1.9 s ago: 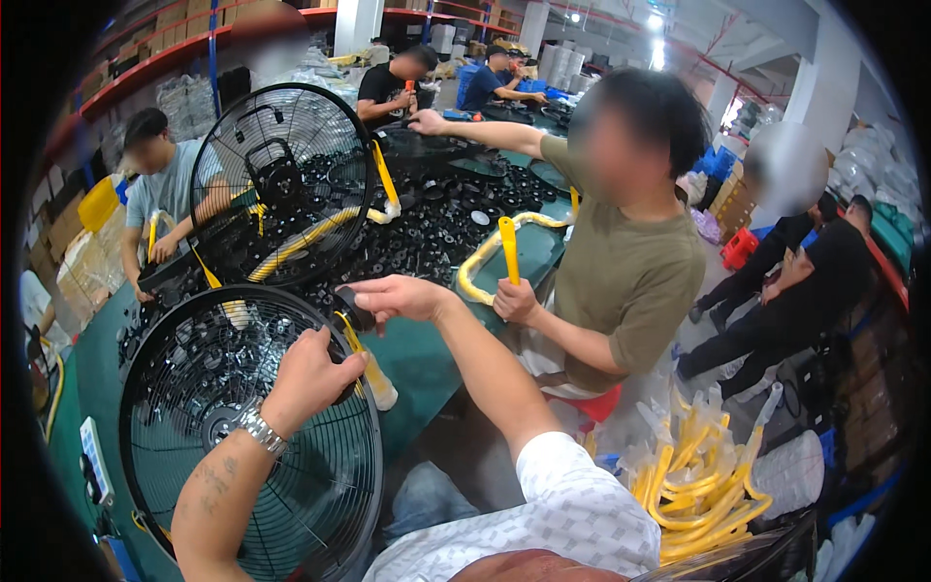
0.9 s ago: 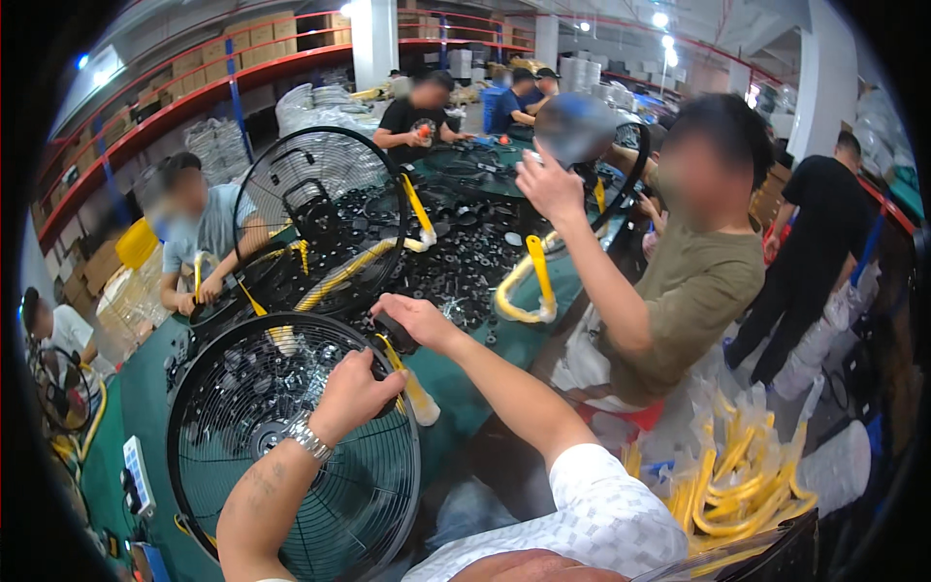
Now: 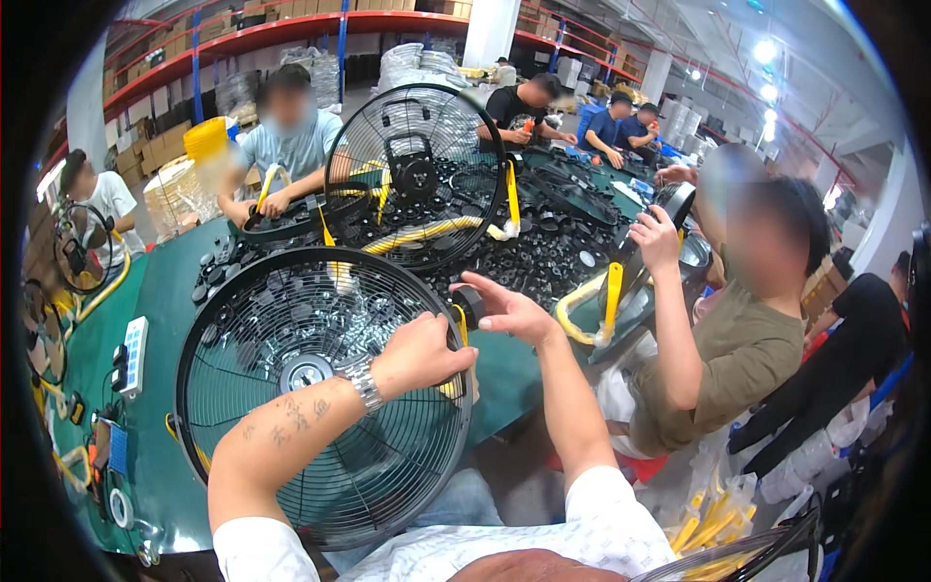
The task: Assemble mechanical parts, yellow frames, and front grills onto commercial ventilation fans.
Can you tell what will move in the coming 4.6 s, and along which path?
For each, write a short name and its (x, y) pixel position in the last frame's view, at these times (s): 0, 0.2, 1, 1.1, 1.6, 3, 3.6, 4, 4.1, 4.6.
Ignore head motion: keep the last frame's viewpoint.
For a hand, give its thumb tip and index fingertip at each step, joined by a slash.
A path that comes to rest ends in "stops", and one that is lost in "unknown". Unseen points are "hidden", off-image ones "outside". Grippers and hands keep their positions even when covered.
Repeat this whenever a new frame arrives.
black fan cage with yellow stand: (308, 380) (306, 381) (296, 402) (296, 402) (332, 384) (326, 401) (317, 396) stops
round black knob: hidden hidden (234, 261) (169, 285) (150, 430) (163, 423) (165, 413) (161, 419) stops
left hand: (473, 353)/(440, 335) (471, 353)/(440, 337) (212, 215)/(239, 226) (143, 246)/(173, 240) (122, 416)/(141, 404) (142, 424)/(151, 397) (139, 398)/(149, 381) (144, 413)/(142, 398) (126, 377)/(140, 371) (157, 413)/(148, 384)
right hand: (483, 298)/(461, 281) (475, 295)/(462, 298) (250, 285)/(242, 240) (190, 296)/(170, 259) (202, 411)/(183, 397) (191, 425)/(189, 403) (183, 417)/(184, 405) (182, 417)/(183, 404) (183, 417)/(184, 405) (191, 414)/(190, 397)

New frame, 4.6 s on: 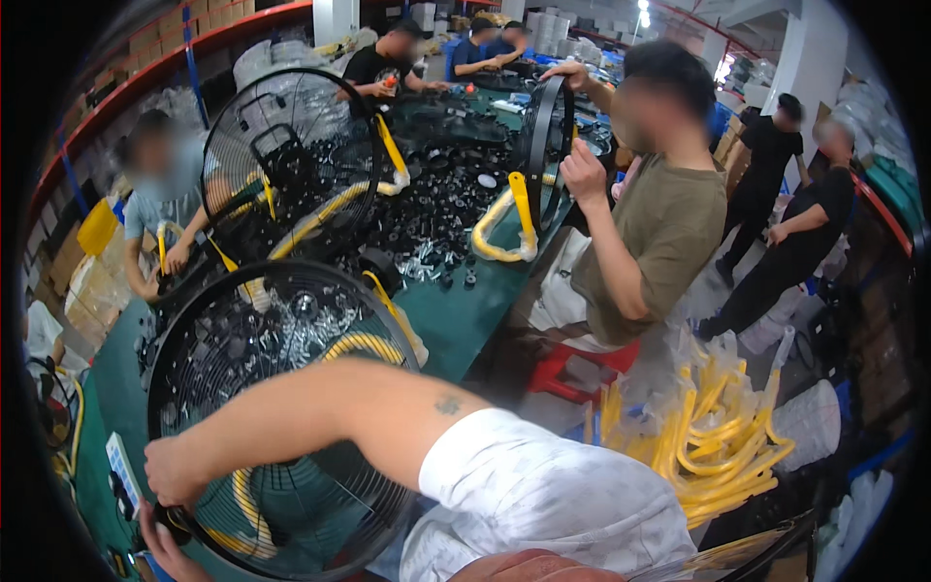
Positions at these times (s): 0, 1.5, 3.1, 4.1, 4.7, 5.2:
black fan cage with yellow stand: (285, 422) (280, 415) (282, 404) (244, 436) (190, 441) (255, 435)
round black knob: (173, 522) (174, 527) (175, 513) (133, 522) (128, 527) (149, 536)
left hand: (162, 518)/(142, 495) (158, 532)/(148, 506) (159, 516)/(156, 503) (121, 504)/(120, 490) (117, 513)/(111, 497) (144, 529)/(138, 513)
right hand: (187, 501)/(178, 485) (345, 238)/(347, 228) (357, 250)/(370, 268) (336, 295)/(320, 285) unknown

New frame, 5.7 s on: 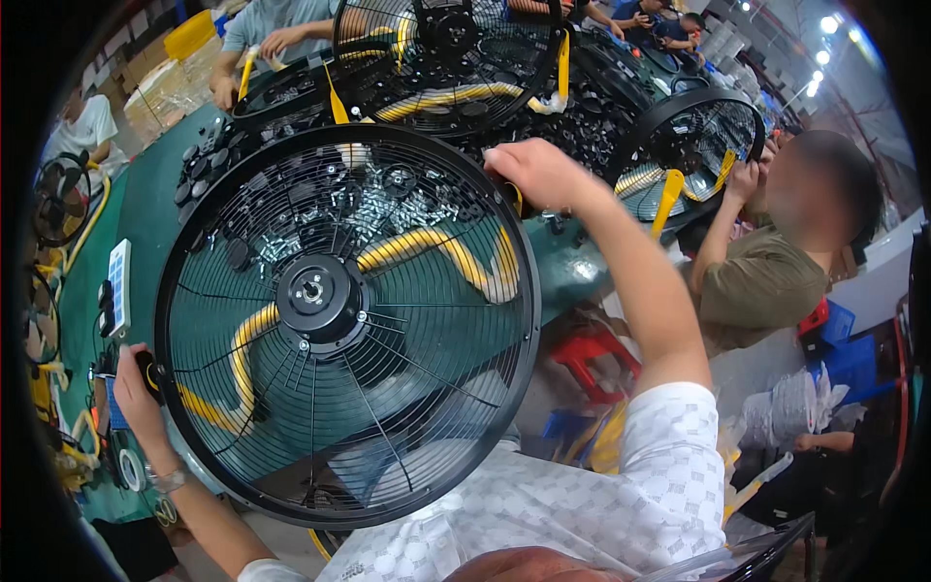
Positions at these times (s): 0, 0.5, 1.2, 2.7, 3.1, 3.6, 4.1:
black fan cage with yellow stand: (320, 298) (323, 291) (345, 267) (300, 319) (325, 286) stops
round black knob: (509, 192) (529, 184) (541, 189) (533, 183) (530, 168) (531, 170) (521, 170)
round black knob: (148, 375) (158, 372) (157, 369) (152, 380) (162, 359) (165, 344) (173, 345)
left hand: (130, 351)/(139, 339) (129, 307)/(145, 322) (100, 280)/(124, 288) (101, 394)/(89, 329) (134, 367)/(145, 346) (135, 340)/(147, 324) (147, 324)/(155, 326)
right hand: (484, 163)/(484, 170) (491, 141)/(491, 164) (512, 160)/(494, 145) (545, 126)/(538, 89) (478, 132)/(490, 172) (494, 142)/(504, 160) (507, 146)/(502, 152)

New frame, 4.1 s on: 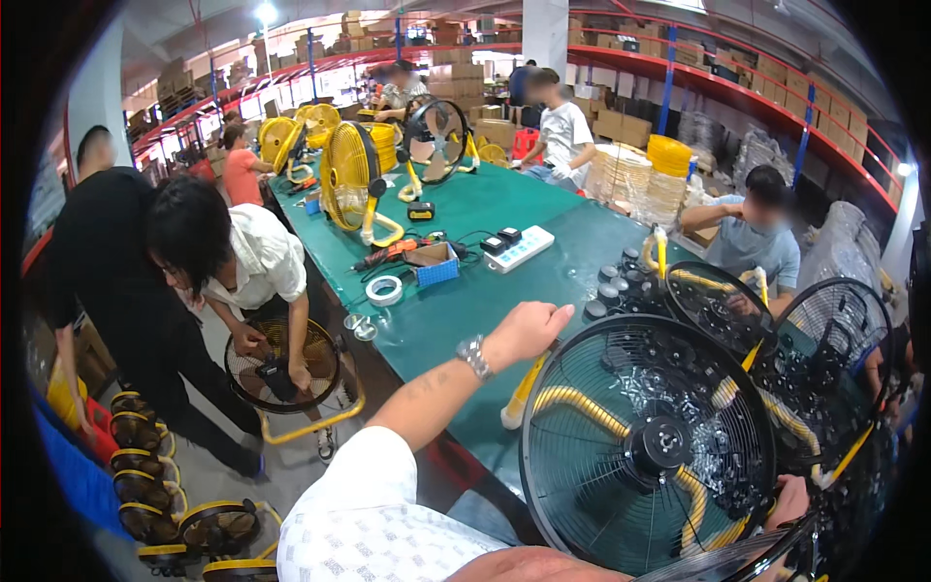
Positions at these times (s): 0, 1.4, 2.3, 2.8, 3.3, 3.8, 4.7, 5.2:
left hand: (568, 315)/(561, 319) (550, 311)/(555, 313) (552, 313)/(550, 318) (554, 312)/(550, 324) (557, 317)/(553, 323) (561, 314)/(558, 321) (551, 308)/(548, 320) (554, 307)/(544, 318)
right hand: (789, 481)/(782, 482) (790, 501)/(787, 488) (785, 511)/(784, 493) (782, 501)/(783, 489) (788, 495)/(785, 486) (784, 488)/(780, 485) (783, 496)/(782, 485) (789, 495)/(785, 482)

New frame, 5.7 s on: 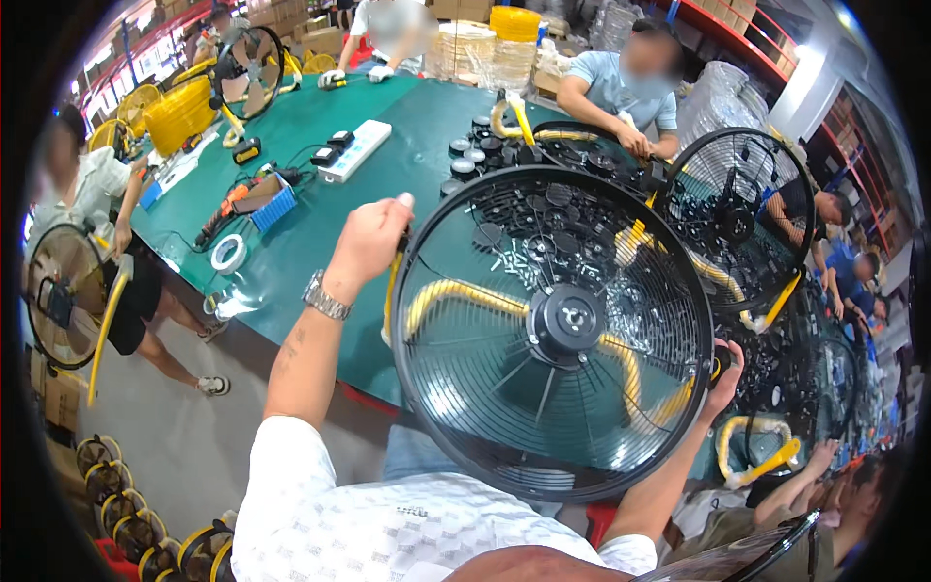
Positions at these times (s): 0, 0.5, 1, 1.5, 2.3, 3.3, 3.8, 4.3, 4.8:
black fan cage with yellow stand: (567, 322) (567, 323) (569, 318) (571, 319) (592, 272) (580, 282) (520, 269) (486, 251) (465, 239)
round black knob: (722, 364) (723, 368) (724, 365) (722, 365) (724, 347) (720, 362) (381, 118) stops
round black knob: (399, 236) (390, 235) (398, 229) (392, 236) (391, 224) (408, 221) (364, 187) (368, 155) (370, 141)
left hand: (394, 209)/(402, 213) (390, 219)/(406, 208) (390, 209)/(408, 204) (394, 199)/(404, 198) (511, 387)/(523, 355) (398, 199)/(414, 202) (383, 135)/(394, 180) (392, 128)/(396, 146) (360, 118)/(371, 131)
right hand: (737, 370)/(730, 342) (736, 372)/(730, 346) (731, 364)/(729, 342) (730, 340)/(719, 337) (726, 331)/(727, 327) (719, 370)/(712, 348) (583, 440)/(595, 410) (516, 453)/(529, 406) (449, 427)/(468, 411)

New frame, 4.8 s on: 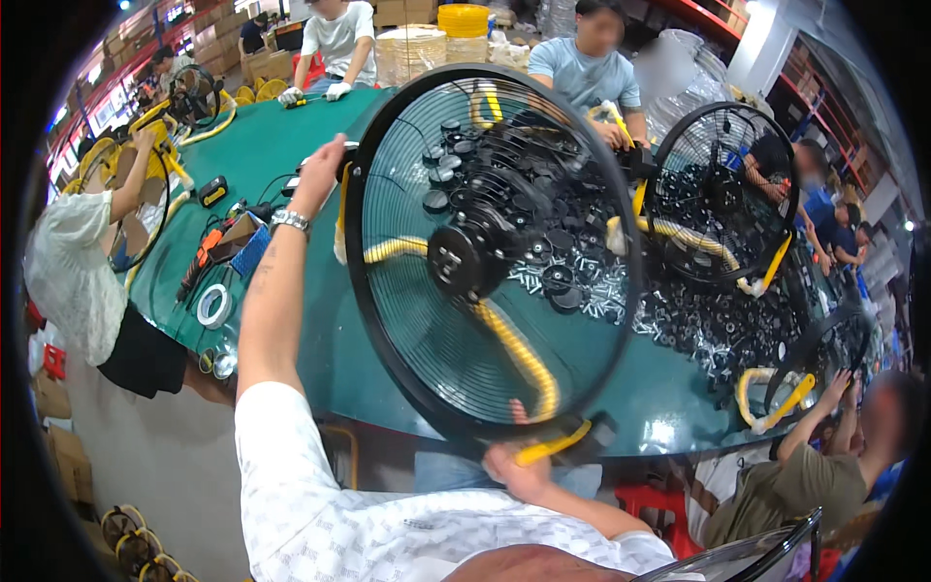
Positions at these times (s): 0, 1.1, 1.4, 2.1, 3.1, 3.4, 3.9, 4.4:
black fan cage with yellow stand: (468, 259) (367, 124) (372, 111) (389, 77) stops
black fan cage with yellow stand: (720, 192) (720, 192) (720, 191) (721, 190) (701, 176) (520, 180) (376, 170) (397, 87)
left hand: (330, 141)/(343, 154) (321, 164)/(322, 143) (411, 205)/(409, 179) (646, 184)/(622, 188) (535, 151)/(527, 152) (355, 207)/(332, 202) (341, 291)/(321, 270) (332, 146)/(322, 146)
right hand: (480, 449)/(496, 429) (657, 490)/(675, 479) (628, 580)/(634, 579) (694, 456)/(706, 445) (781, 333)/(776, 343) (584, 331)/(598, 312) (317, 330)/(328, 296) (643, 488)/(658, 471)

